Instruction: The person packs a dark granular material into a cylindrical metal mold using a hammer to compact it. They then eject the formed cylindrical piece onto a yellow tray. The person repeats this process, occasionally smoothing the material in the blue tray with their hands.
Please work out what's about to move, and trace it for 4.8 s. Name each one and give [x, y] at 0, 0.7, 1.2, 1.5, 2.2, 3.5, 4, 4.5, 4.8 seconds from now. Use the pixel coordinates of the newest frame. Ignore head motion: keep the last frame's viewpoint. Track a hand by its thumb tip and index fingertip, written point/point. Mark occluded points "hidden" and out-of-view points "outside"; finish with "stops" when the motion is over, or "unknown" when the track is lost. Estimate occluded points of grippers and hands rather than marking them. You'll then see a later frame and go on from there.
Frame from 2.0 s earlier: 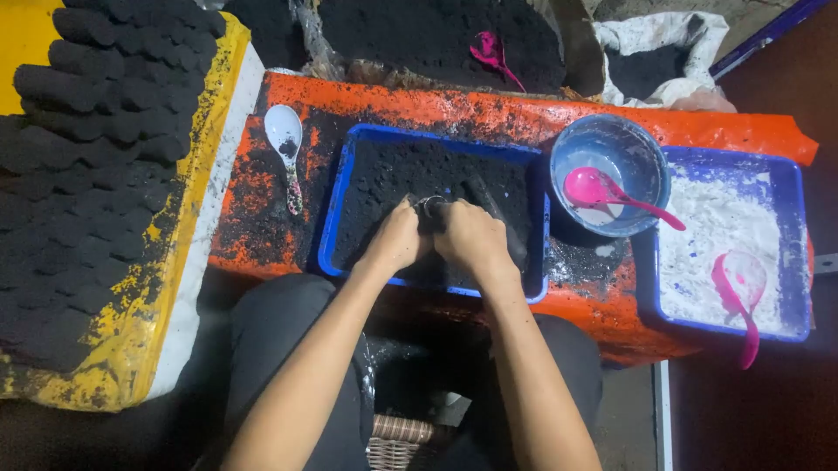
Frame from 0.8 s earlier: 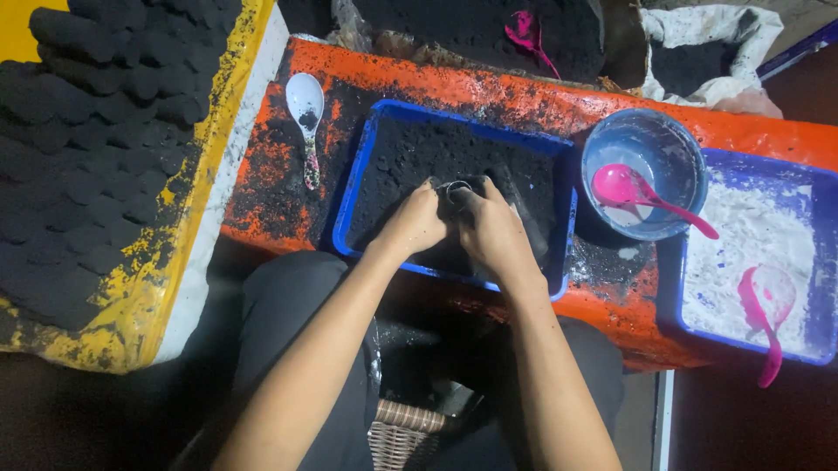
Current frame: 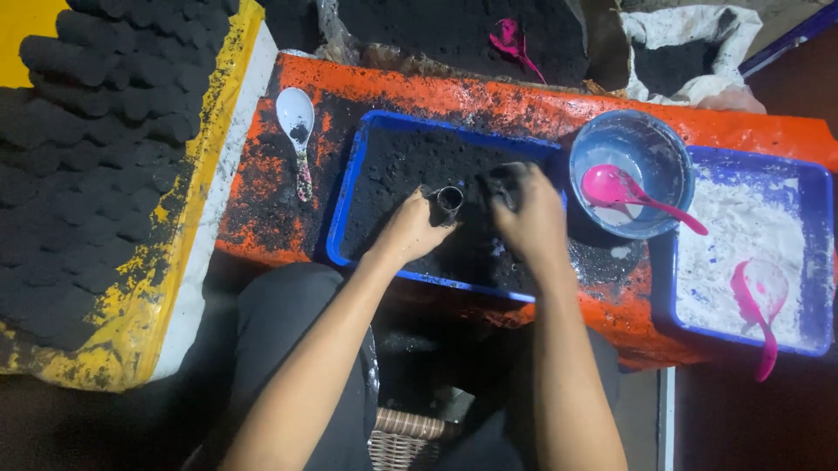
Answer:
cylindrical metal mold: [446, 203] [451, 206] [447, 213] [453, 211] [445, 218] [433, 219] stops
black tamping rod (hammer): [504, 190] [507, 174] [482, 188] [484, 195] [471, 201] [439, 204] [437, 212] stops
left hand: [449, 224]/[440, 198] [451, 235]/[444, 198] [449, 232]/[443, 197] [454, 230]/[448, 199] [455, 231]/[444, 211] [447, 227]/[440, 223] [445, 232]/[436, 216] stops
right hand: [488, 201]/[506, 169] [540, 163]/[544, 147] [518, 198]/[521, 141] [503, 194]/[532, 191] [500, 201]/[509, 191] [467, 201]/[445, 173] [466, 206]/[434, 141] [451, 196]/[457, 155] [463, 212]/[428, 167]

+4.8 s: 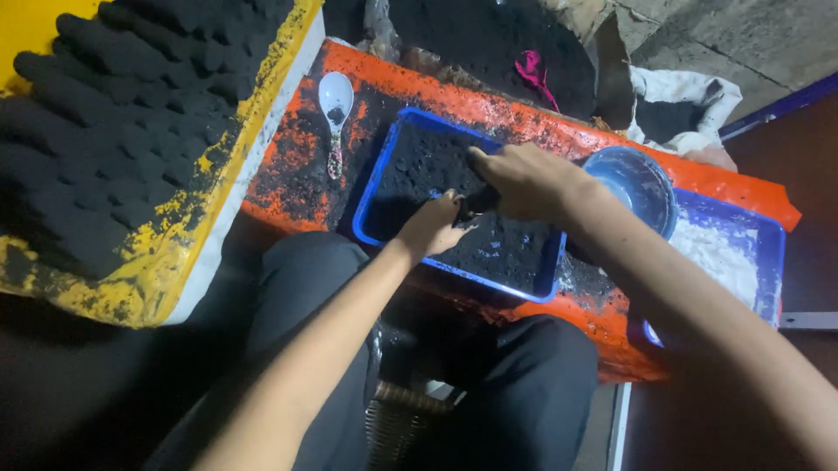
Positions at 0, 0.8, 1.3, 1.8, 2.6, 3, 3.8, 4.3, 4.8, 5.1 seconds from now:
cylindrical metal mold: [463, 211] [499, 196] [445, 210] [465, 223] [459, 218] [461, 216] [480, 226] [476, 229] [462, 219] [464, 222]
black tamping rod (hammer): [484, 199] [519, 264] [457, 280] [461, 286] [456, 283] [456, 279] [468, 271] [466, 274] stops
left hand: [473, 221]/[465, 211] [476, 182]/[448, 193] [429, 174]/[449, 187] [465, 180]/[476, 205] [486, 203]/[473, 209] [486, 208]/[473, 212] [505, 214]/[483, 223] [519, 193]/[480, 189] [498, 175]/[448, 177] [494, 186]/[458, 184]
right hand: [506, 203]/[479, 162] [522, 281]/[536, 280] [446, 298]/[476, 282] [441, 297]/[468, 298] [439, 303]/[440, 313] [440, 294]/[440, 306] [454, 269]/[444, 276] [449, 272]/[443, 281] [440, 291]/[436, 300] [442, 282]/[436, 292]

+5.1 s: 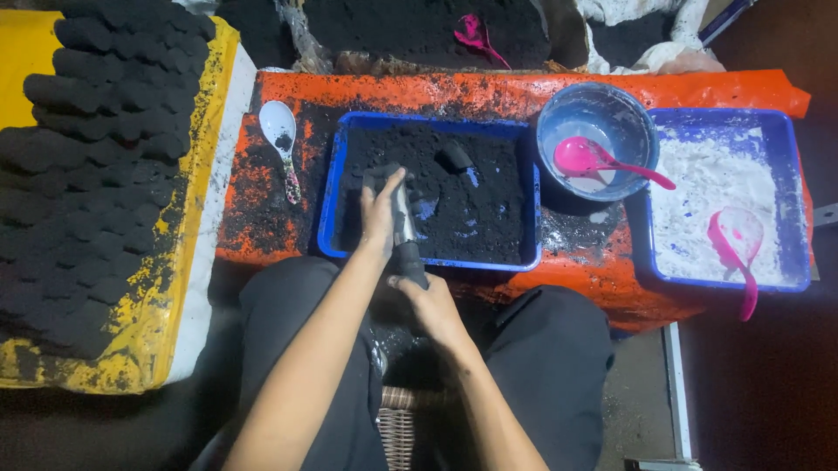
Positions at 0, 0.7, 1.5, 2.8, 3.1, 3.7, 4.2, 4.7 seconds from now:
cylindrical metal mold: [401, 212] [410, 206] [390, 203] [405, 201] [401, 198] [399, 198] [418, 211] [426, 218]
black tamping rod (hammer): [411, 266] [424, 256] [426, 248] [472, 231] [469, 231] [467, 228] [482, 228] [488, 232]
black cylindrical briquette: hidden hidden hidden [360, 179] [361, 173] [364, 170] [382, 164] [438, 150]
left hand: [413, 168]/[390, 176] [411, 180]/[404, 187] [388, 157]/[372, 179] [390, 154]/[353, 173] [392, 154]/[357, 169] [391, 164]/[373, 166] [397, 169]/[385, 159] [470, 176]/[467, 137]
right hand: [393, 278]/[394, 289] [425, 245]/[417, 271] [417, 254]/[436, 246] [486, 236]/[497, 245] [475, 244]/[496, 234] [487, 252]/[501, 233] [535, 231]/[530, 243] [509, 231]/[526, 230]

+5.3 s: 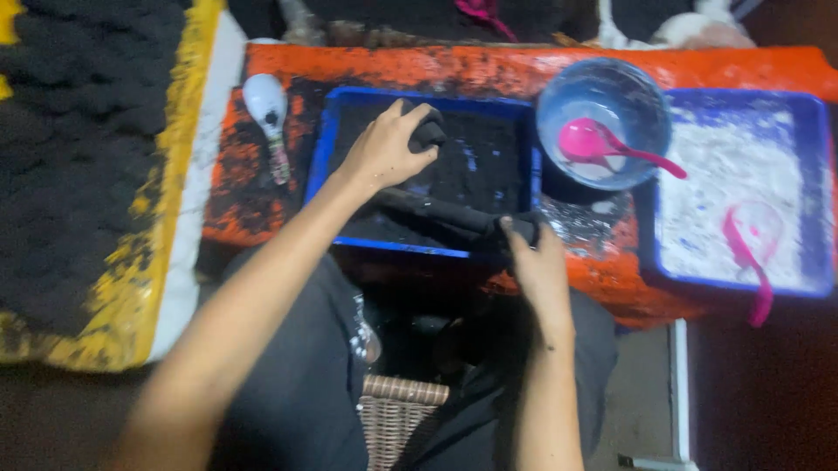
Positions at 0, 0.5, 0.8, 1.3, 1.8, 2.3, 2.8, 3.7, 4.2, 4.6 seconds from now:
cylindrical metal mold: [403, 200] [390, 204] [384, 206] [390, 201] [394, 201] [411, 185] [387, 119] [312, 157] [333, 160] [338, 167]
black tamping rod (hammer): [479, 222] [472, 229] [459, 228] [464, 223] [471, 224] [493, 213] [458, 192] [369, 215] [344, 259] [499, 197]
black cylindrical briquette: [429, 135] outside outside outside outside hidden hidden hidden hidden hidden
black cylindrical briquette: [419, 120] outside outside outside outside hidden hidden hidden hidden hidden
left hand: [441, 151]/[429, 111] outside outside outside outside outside [379, 106]/[345, 83] [283, 114]/[283, 134] [301, 113]/[312, 122] [318, 135]/[328, 145]
right hand: [500, 216]/[517, 220] [496, 229]/[506, 230] [489, 233]/[501, 225] [494, 229]/[501, 224] [498, 229]/[505, 226] [535, 212]/[534, 218] [472, 217]/[487, 209] [375, 253]/[387, 233] [375, 288]/[380, 291] [515, 221]/[544, 210]

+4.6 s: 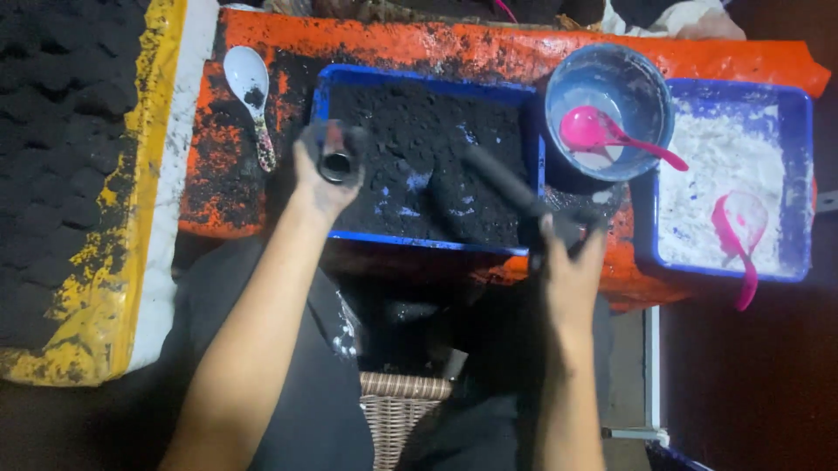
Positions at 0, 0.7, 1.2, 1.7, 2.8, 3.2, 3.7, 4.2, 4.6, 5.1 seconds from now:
cylindrical metal mold: [337, 157] [404, 185] [412, 142] [336, 114] [337, 106] [419, 138] [419, 137] [419, 134] [404, 133] [402, 131]
black tamping rod (hammer): [516, 192] [498, 151] stops
left hand: [322, 124]/[332, 136] [404, 131]/[426, 145] [422, 148]/[386, 129] [336, 100]/[319, 81] [339, 87]/[330, 76] [428, 150]/[396, 118] [427, 153]/[403, 122] [420, 154]/[400, 118] [408, 152]/[388, 123] [407, 151]/[386, 121]
right hand: [543, 222]/[570, 209] [413, 200]/[405, 140] [412, 209]/[431, 151] [399, 165]/[437, 107] [394, 146]/[390, 136] [490, 63]/[464, 60] [477, 50]/[434, 63] [457, 65]/[429, 80] [424, 227]/[418, 165] [442, 226]/[444, 214]

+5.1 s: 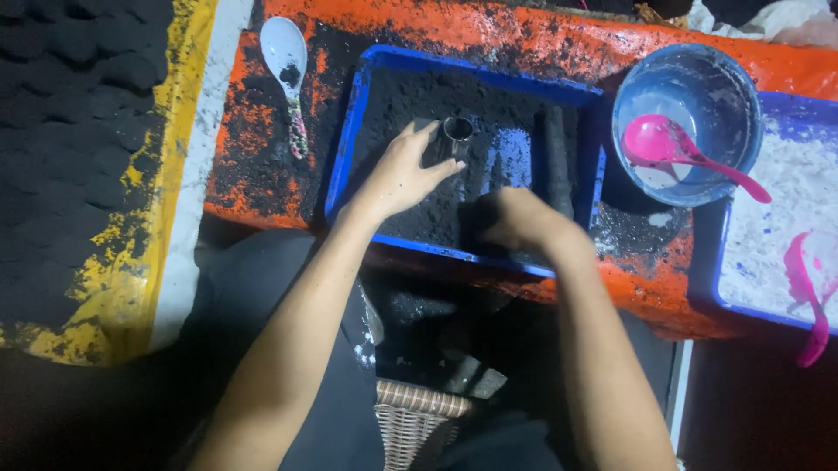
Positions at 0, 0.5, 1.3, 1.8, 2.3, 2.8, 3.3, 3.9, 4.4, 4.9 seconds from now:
left hand: [460, 163]/[438, 123] [467, 164]/[445, 125] [468, 164]/[470, 130] [467, 168]/[455, 121] [458, 168]/[443, 123] [455, 171]/[441, 122] [451, 170]/[441, 124] [459, 174]/[448, 125] [462, 173]/[454, 127] [454, 168]/[448, 130]
right hand: [484, 245]/[487, 228] [518, 101]/[502, 80] [496, 118]/[508, 125] [495, 116]/[492, 114] [456, 228]/[465, 200] [373, 229]/[383, 222] [447, 220]/[451, 216] [542, 66]/[494, 74] [499, 163]/[513, 110] [470, 237]/[462, 192]

